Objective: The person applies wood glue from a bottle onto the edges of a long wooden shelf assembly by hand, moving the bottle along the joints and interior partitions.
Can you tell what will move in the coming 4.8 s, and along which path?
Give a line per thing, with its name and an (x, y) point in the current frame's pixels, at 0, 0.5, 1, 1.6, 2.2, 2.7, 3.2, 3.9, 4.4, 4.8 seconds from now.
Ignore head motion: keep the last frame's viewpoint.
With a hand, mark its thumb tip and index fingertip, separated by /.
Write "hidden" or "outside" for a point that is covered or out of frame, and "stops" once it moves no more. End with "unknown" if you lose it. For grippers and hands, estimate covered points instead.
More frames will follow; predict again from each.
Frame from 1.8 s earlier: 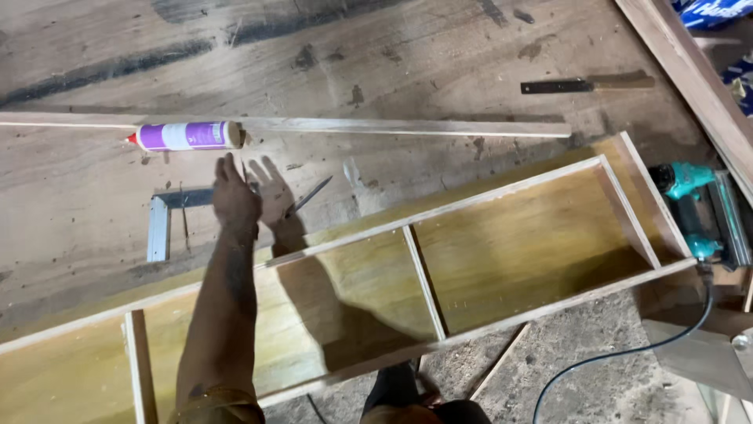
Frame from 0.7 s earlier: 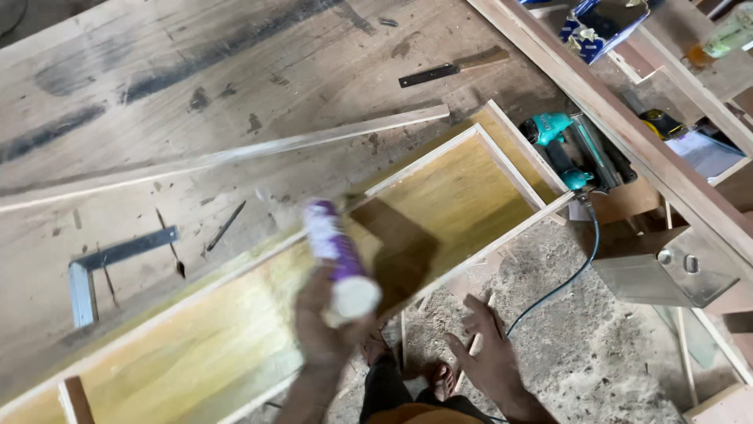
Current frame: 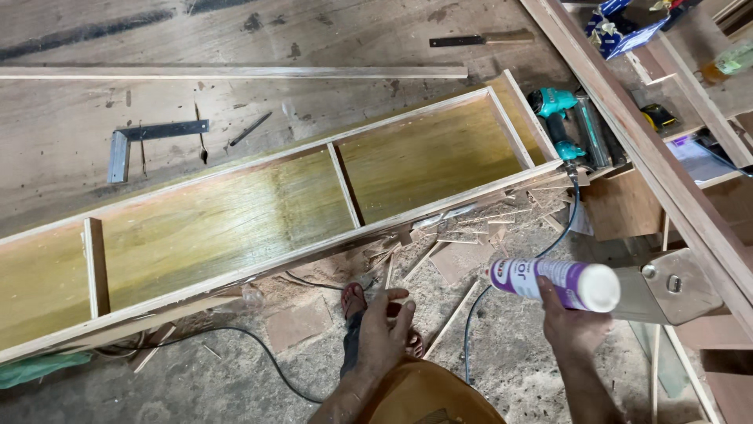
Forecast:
purple and white glue bottle: (551, 281) (513, 285) (462, 259) (348, 141) (326, 127) (349, 173) (370, 216) (375, 226) (368, 214) (348, 189)
left hand: (411, 304)/(407, 294) (431, 332)/(427, 325) (388, 295)/(386, 290) (299, 236)/(287, 226) (302, 238)/(291, 225) (303, 238)/(291, 228) (319, 254)/(303, 236) stops
right hand: (549, 282)/(589, 284) (505, 289)/(532, 280) (462, 264)/(489, 260) (355, 153)/(388, 146) (332, 131)/(370, 134) (358, 188)/(385, 175) (380, 233)/(413, 231) (384, 248)/(406, 230) (373, 237)/(404, 215) (369, 211)/(379, 188)

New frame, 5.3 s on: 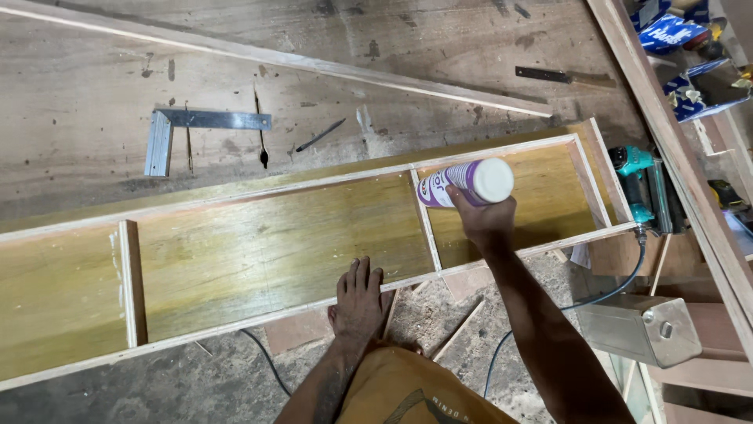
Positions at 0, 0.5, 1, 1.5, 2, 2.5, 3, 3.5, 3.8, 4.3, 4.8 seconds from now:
purple and white glue bottle: (462, 185) (452, 154) (483, 146) (555, 136) (574, 127) (529, 133) (527, 136) (583, 129) (593, 126) (596, 129) (621, 120)
right hand: (446, 191)/(470, 184) (437, 158)/(459, 155) (473, 149)/(492, 148) (545, 139)/(558, 137) (557, 135)/(569, 130) (517, 139)/(530, 133) (514, 144)/(526, 136) (569, 133)/(581, 133) (578, 128)/(596, 123) (586, 132)/(605, 124) (606, 125)/(624, 120)

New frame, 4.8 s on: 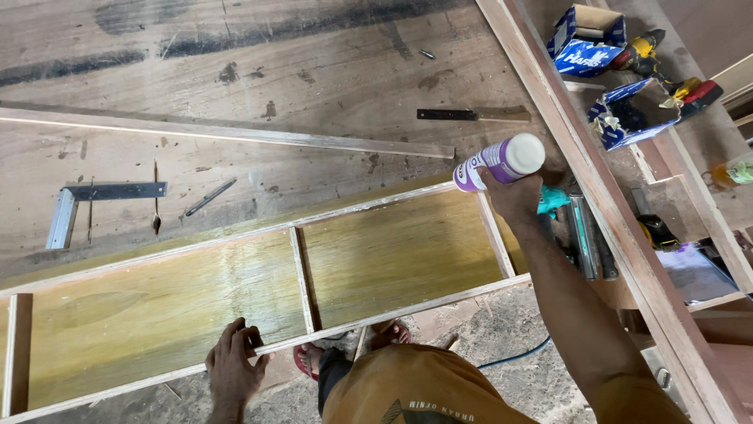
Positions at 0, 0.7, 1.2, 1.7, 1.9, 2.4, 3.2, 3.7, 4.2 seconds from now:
purple and white glue bottle: (497, 163) (525, 160) (540, 205) (567, 249) (584, 262) (582, 280) (559, 239) (573, 275) (600, 302)
right hand: (478, 170)/(504, 162) (508, 167)/(535, 157) (522, 207)/(554, 195) (547, 247)/(591, 237) (569, 259)/(592, 258) (558, 282)/(589, 278) (541, 240)/(573, 233) (555, 273)/(596, 270) (591, 297)/(610, 292)

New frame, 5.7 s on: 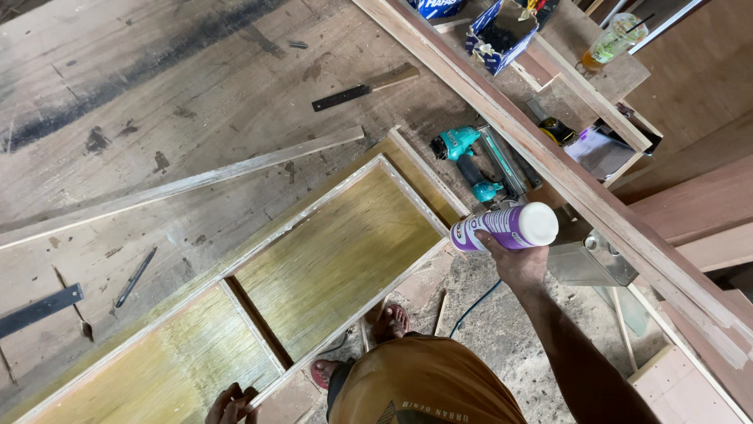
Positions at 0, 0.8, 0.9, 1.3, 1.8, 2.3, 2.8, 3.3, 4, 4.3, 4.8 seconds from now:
purple and white glue bottle: (501, 228) (518, 201) (513, 194) (483, 169) (449, 130) (424, 96) (430, 123) (356, 310) (339, 378) (362, 341) (417, 303)
left hand: (258, 405)/(254, 400) (237, 402)/(237, 387) (238, 404)/(237, 389) (254, 405)/(244, 404) (247, 407)/(245, 402) (252, 407)/(251, 395) outside outside outside outside outside
right hand: (479, 235)/(512, 213) (497, 203)/(526, 191) (492, 198)/(521, 183) (465, 175)/(492, 160) (432, 139)/(451, 123) (408, 108)/(428, 96) (420, 118)/(431, 118) (343, 317)/(360, 296) (317, 390)/(360, 353) (344, 357)/(394, 326) (399, 311)/(434, 292)

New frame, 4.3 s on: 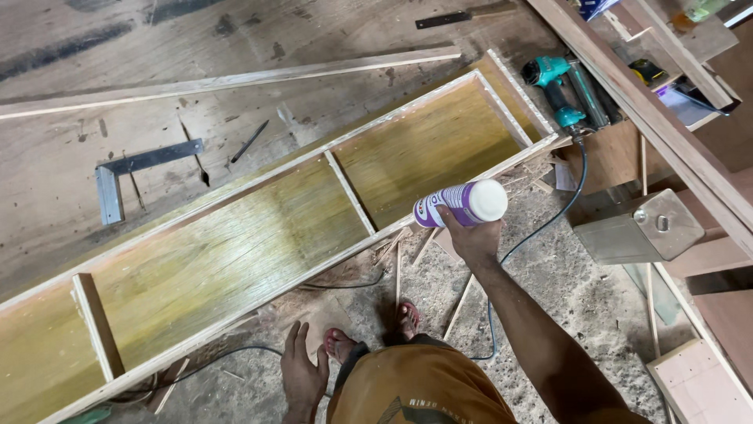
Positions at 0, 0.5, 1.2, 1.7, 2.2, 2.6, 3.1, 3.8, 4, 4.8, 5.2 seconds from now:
purple and white glue bottle: (458, 205) (510, 181) (566, 143) (585, 131) (489, 224) (233, 345) (258, 328) (330, 287) (366, 262) (299, 296) (112, 380)
left hand: (319, 349)/(305, 327) (316, 370)/(301, 364) (317, 379)/(300, 376) (310, 379)/(296, 380) (264, 412)/(256, 417) (118, 413)/(140, 408) (122, 392)/(155, 385) outside outside outside outside/(35, 422)
right hand: (442, 213)/(486, 198) (495, 183)/(525, 176) (547, 144)/(579, 137) (565, 132)/(597, 127) (488, 215)/(510, 214) (214, 359)/(234, 333) (245, 336)/(260, 318) (309, 293)/(347, 274) (342, 273)/(395, 259) (286, 297)/(323, 270) (93, 399)/(113, 366)

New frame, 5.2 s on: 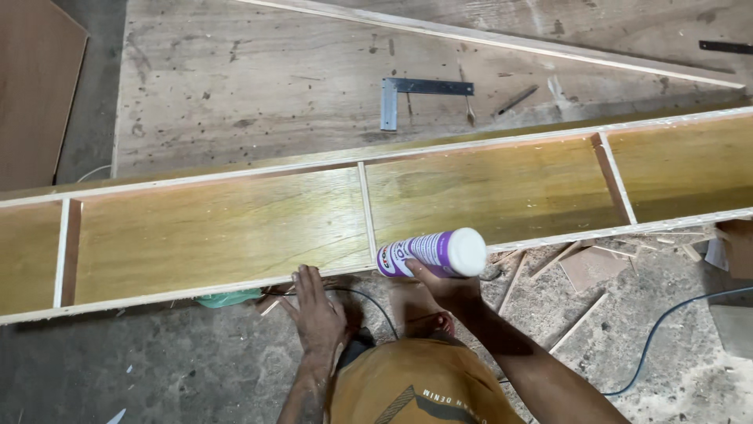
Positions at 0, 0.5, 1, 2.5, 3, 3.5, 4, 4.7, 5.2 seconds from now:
purple and white glue bottle: (428, 256) (393, 218) (386, 154) (441, 119) (502, 113) (571, 113) (624, 106) (663, 104) (622, 142)
right hand: (411, 265)/(426, 244) (371, 225)/(398, 200) (367, 162)/(392, 150) (426, 130)/(452, 110) (485, 120)/(502, 108) (555, 118)/(579, 114) (603, 110)/(624, 114) (642, 105)/(670, 108) (629, 132)/(618, 139)

